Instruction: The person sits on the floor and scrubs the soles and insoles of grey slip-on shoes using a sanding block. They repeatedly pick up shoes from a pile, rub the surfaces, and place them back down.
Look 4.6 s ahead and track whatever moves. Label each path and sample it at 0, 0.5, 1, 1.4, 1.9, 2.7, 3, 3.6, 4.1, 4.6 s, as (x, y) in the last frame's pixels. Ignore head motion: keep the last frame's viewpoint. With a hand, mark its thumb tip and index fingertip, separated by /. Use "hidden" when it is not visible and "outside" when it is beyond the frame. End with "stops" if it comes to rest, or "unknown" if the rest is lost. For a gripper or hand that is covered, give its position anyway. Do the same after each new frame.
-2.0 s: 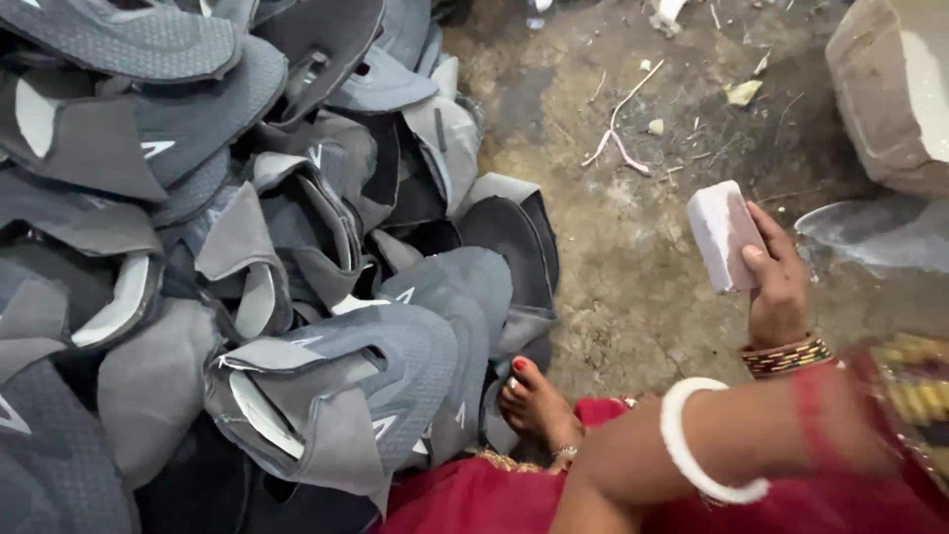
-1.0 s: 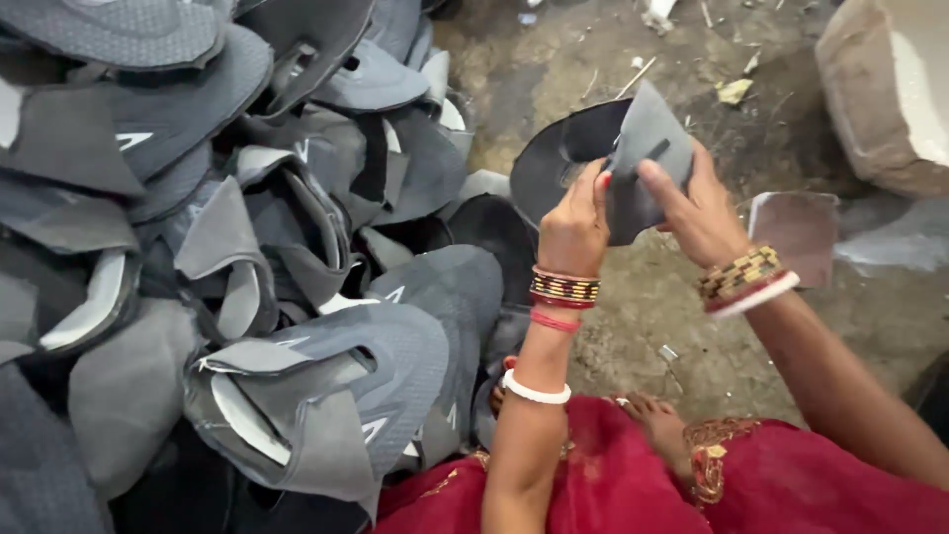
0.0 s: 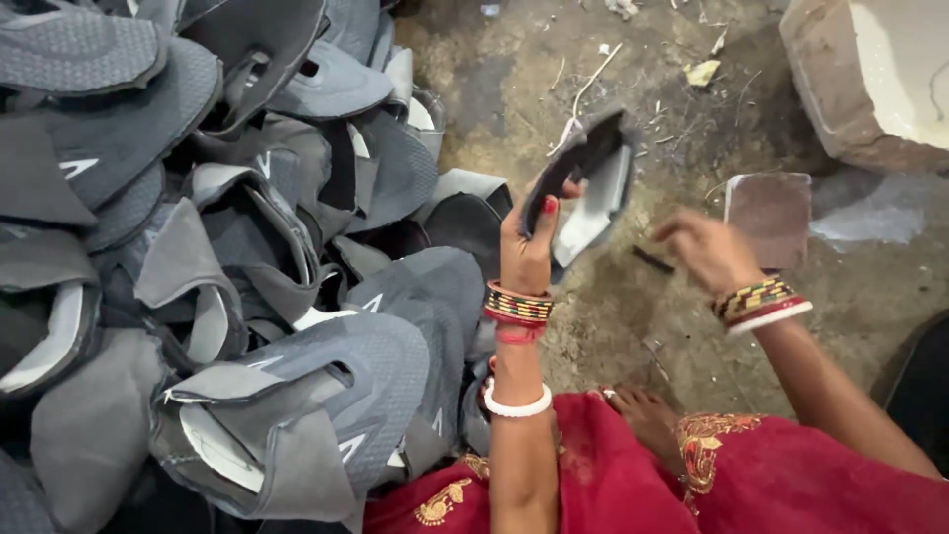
pinkish sanding block: (768, 220) (768, 220) (799, 197) (899, 31) outside outside outside (833, 220) (737, 201) (602, 137)
grey slip-on shoe upper: (581, 193) (569, 189) (620, 172) (627, 189) (624, 194) (649, 168) (631, 111) (613, 110) (603, 108) (598, 112)
left hand: (553, 197)/(570, 188) (523, 167)/(551, 149) (566, 144)/(596, 161) (579, 160)/(594, 186) (580, 162)/(593, 190) (606, 119)/(617, 163) (594, 55)/(614, 108) (589, 82)/(602, 104) (577, 89)/(581, 113) (572, 122)/(562, 102)
right hand: (678, 241)/(661, 238) (621, 228)/(636, 174) (801, 242)/(825, 167) (873, 76)/outside outside outside outside (804, 272)/(829, 202) (756, 234)/(756, 186) (594, 169)/(589, 132)

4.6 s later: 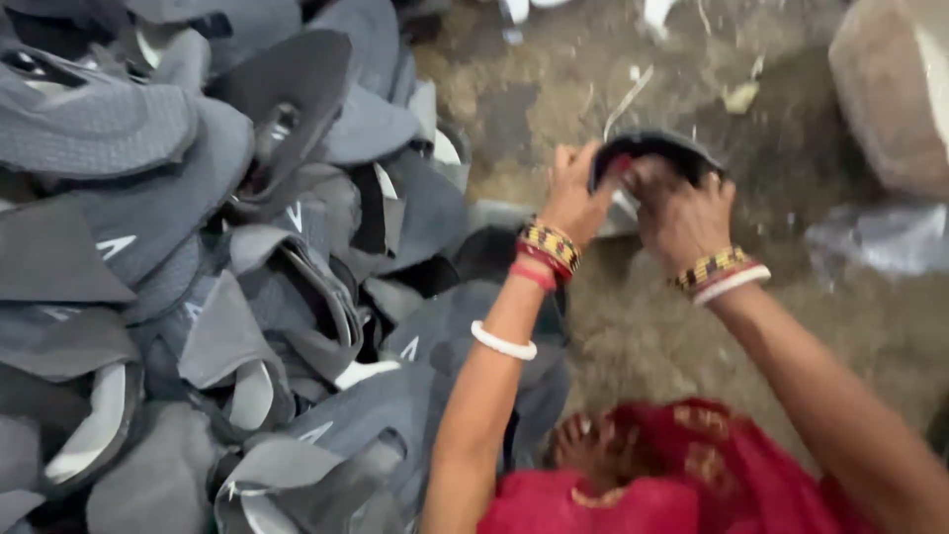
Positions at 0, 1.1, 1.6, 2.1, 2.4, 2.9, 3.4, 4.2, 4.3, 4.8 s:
pinkish sanding block: (645, 181) (615, 183) (595, 204) (597, 191) (619, 194) (616, 240) (623, 222) (634, 197) (637, 193) (636, 200)
grey slip-on shoe upper: (652, 166) (591, 169) (591, 176) (603, 169) (632, 170) (635, 189) (659, 150) (645, 158) (644, 153) (647, 191)
left hand: (619, 171)/(607, 148) (547, 208)/(528, 190) (552, 194)/(536, 184) (562, 201)/(544, 186) (582, 206)/(553, 175) (616, 172)/(607, 166) (658, 156)/(628, 153) (624, 159)/(615, 140) (624, 163)/(609, 151) (610, 205)/(628, 157)
right hand: (637, 213)/(632, 175) (615, 209)/(597, 180) (607, 234)/(573, 195) (616, 243)/(587, 199) (635, 240)/(605, 193) (589, 285)/(570, 260) (617, 239)/(603, 216) (620, 251)/(606, 212) (616, 240)/(605, 211) (628, 248)/(604, 213)

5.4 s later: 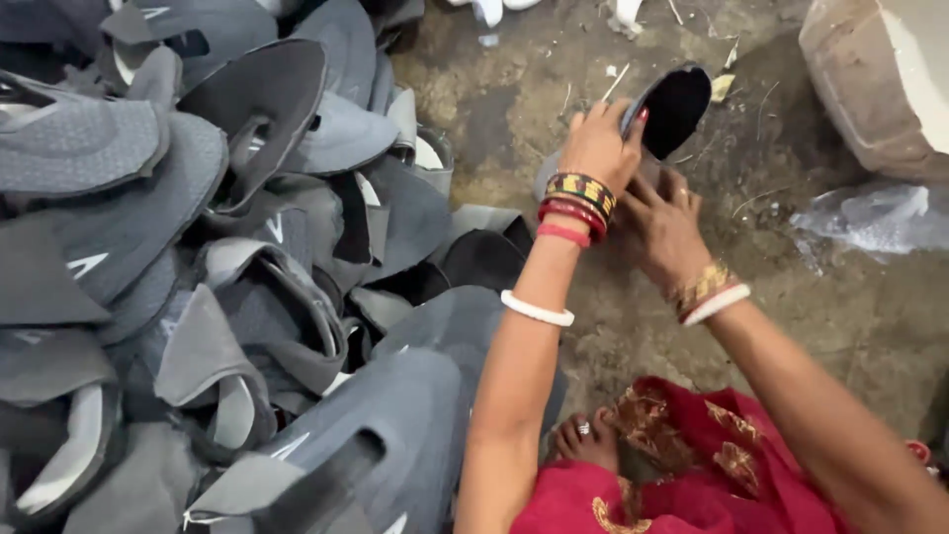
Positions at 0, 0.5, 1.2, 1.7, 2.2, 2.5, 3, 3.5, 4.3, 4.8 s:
pinkish sanding block: (624, 181) (633, 184) (842, 41) (622, 112) (657, 117) (650, 130) (621, 155) (694, 155) (801, 132) (596, 120)
grey slip-on shoe upper: (652, 126) (639, 152) (647, 128) (572, 213) (581, 199) (581, 203) (600, 190) (602, 194) (629, 164) (589, 176)
left hand: (638, 119)/(630, 104) (609, 144)/(629, 97) (537, 205)/(528, 195) (570, 243)/(566, 193) (607, 259)/(565, 206) (641, 248)/(574, 203) (620, 257)/(588, 203) (589, 223)/(585, 200) (565, 179)/(559, 179) (566, 199)/(564, 178)
right hand: (618, 224)/(609, 188) (613, 235)/(587, 209) (848, 75)/(808, 36) (672, 103)/(629, 89) (703, 121)/(649, 109) (697, 128)/(649, 118) (623, 205)/(596, 170) (688, 199)/(677, 151) (799, 176)/(839, 103) (600, 165)/(571, 134)

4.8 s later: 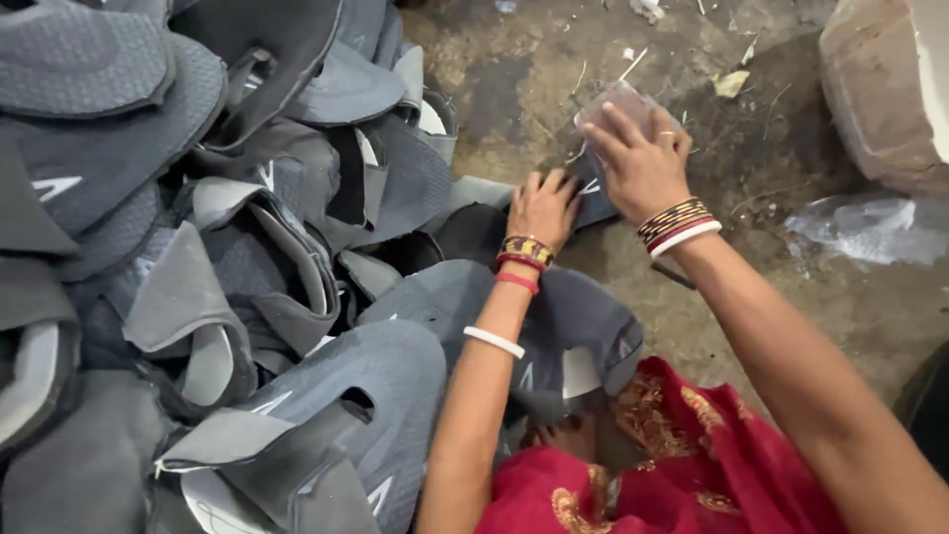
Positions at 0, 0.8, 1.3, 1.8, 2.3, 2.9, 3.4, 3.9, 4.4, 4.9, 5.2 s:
pinkish sanding block: (618, 122) (674, 107) (758, 215) (767, 203) (839, 265) stops
grey slip-on shoe upper: (601, 178) (605, 175) (755, 19) hidden hidden hidden hidden hidden hidden hidden hidden
grey slip-on shoe upper: (572, 338) (572, 338) (572, 338) (549, 318) (650, 249) (613, 215) (595, 221) (614, 217) (596, 225) (587, 230) (595, 223)
left hand: (574, 198)/(575, 177) (574, 212)/(574, 179) (754, 103)/(738, 67) (640, 316)/(592, 260) (713, 324)/(674, 273) (582, 403)/(561, 396) (581, 400)/(560, 389) (572, 403)/(552, 386) (577, 409)/(560, 389) (580, 401)/(573, 382) (580, 407)/(576, 389)
right hand: (616, 166)/(592, 131) (664, 162)/(658, 110) (768, 212)/(775, 175) (776, 225)/(785, 182) (741, 235)/(726, 209) (678, 236)/(677, 205) (665, 243)/(665, 204) (683, 233)/(682, 195) (667, 241)/(664, 201) (661, 243)/(657, 206) (669, 236)/(666, 202)

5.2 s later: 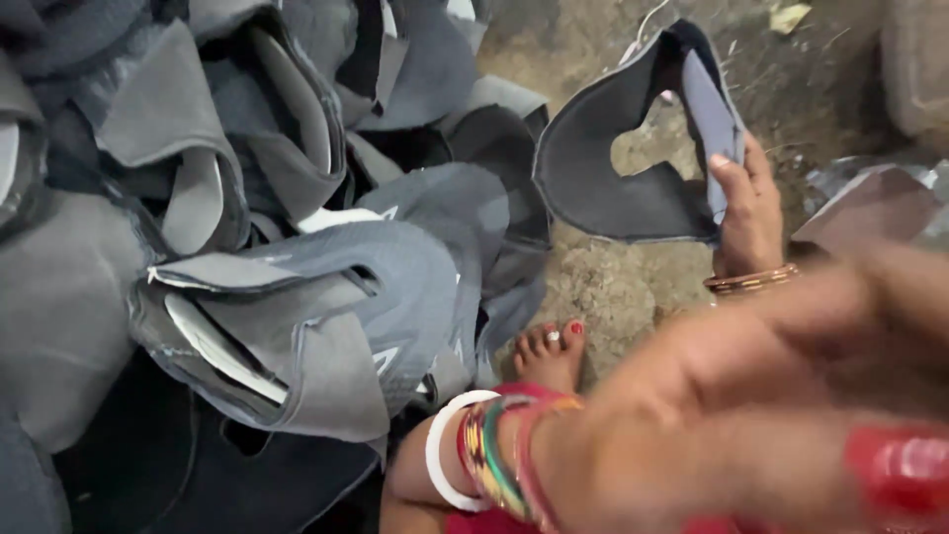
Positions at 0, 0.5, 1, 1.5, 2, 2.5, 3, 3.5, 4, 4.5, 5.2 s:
pinkish sanding block: (872, 211) (872, 211) (872, 211) (872, 211) (872, 211) (929, 216) outside outside outside (900, 223) (900, 223)
grey slip-on shoe upper: (641, 141) (649, 139) (643, 148) (743, 86) (761, 97) (755, 36) (709, 76) (748, 68) (756, 53) (753, 57) (755, 62)
cut-open cream plastic tub: (918, 77) (918, 77) (918, 77) (918, 77) (918, 77) (918, 77) (918, 77) (918, 77) (918, 77) (918, 77) outside
left hand: (570, 339)/(570, 322) (586, 316)/(580, 305) (583, 311)/(575, 315) (673, 162)/(560, 115) (653, 131)/(670, 102) (675, 23)/outside (645, 18)/(648, 67) (695, 39)/(701, 45) (697, 12)/(700, 45) (698, 21)/(693, 57) (695, 15)/(700, 52)
right hand: (721, 162)/(726, 126) (726, 157)/(732, 117) (741, 142)/(739, 102) (774, 164)/(842, 134) (724, 137)/(729, 110) (822, 200)/(938, 184) outside outside outside outside outside

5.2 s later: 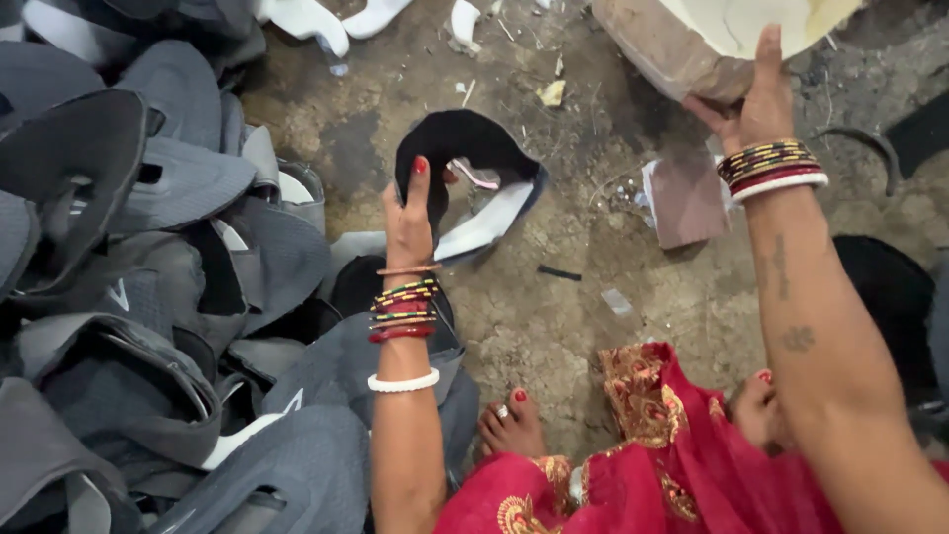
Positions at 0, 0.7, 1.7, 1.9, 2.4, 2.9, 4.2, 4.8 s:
pinkish sanding block: (685, 200) (675, 175) (502, 194) (473, 198) (456, 201) (438, 204) (458, 164) (466, 175)
grey slip-on shoe upper: (467, 185) (484, 180) (500, 169) (473, 172) (444, 177) (459, 168) (470, 116) (470, 116)
cut-open cream plastic tub: (719, 33) (658, 43) stops
left hand: (419, 160)/(448, 170) (430, 168)/(437, 159) (484, 214)/(480, 168) (432, 211)/(420, 183) (422, 227)/(409, 212) (427, 220)/(403, 206) (441, 108)/(433, 97) (442, 129)/(435, 109)
right hand: (774, 35)/(749, 36) (668, 200)/(676, 155) (507, 211)/(493, 185) (491, 208)/(469, 183) (438, 220)/(415, 195) (470, 234)/(435, 202) (474, 224)/(439, 199) (471, 233)/(445, 203)

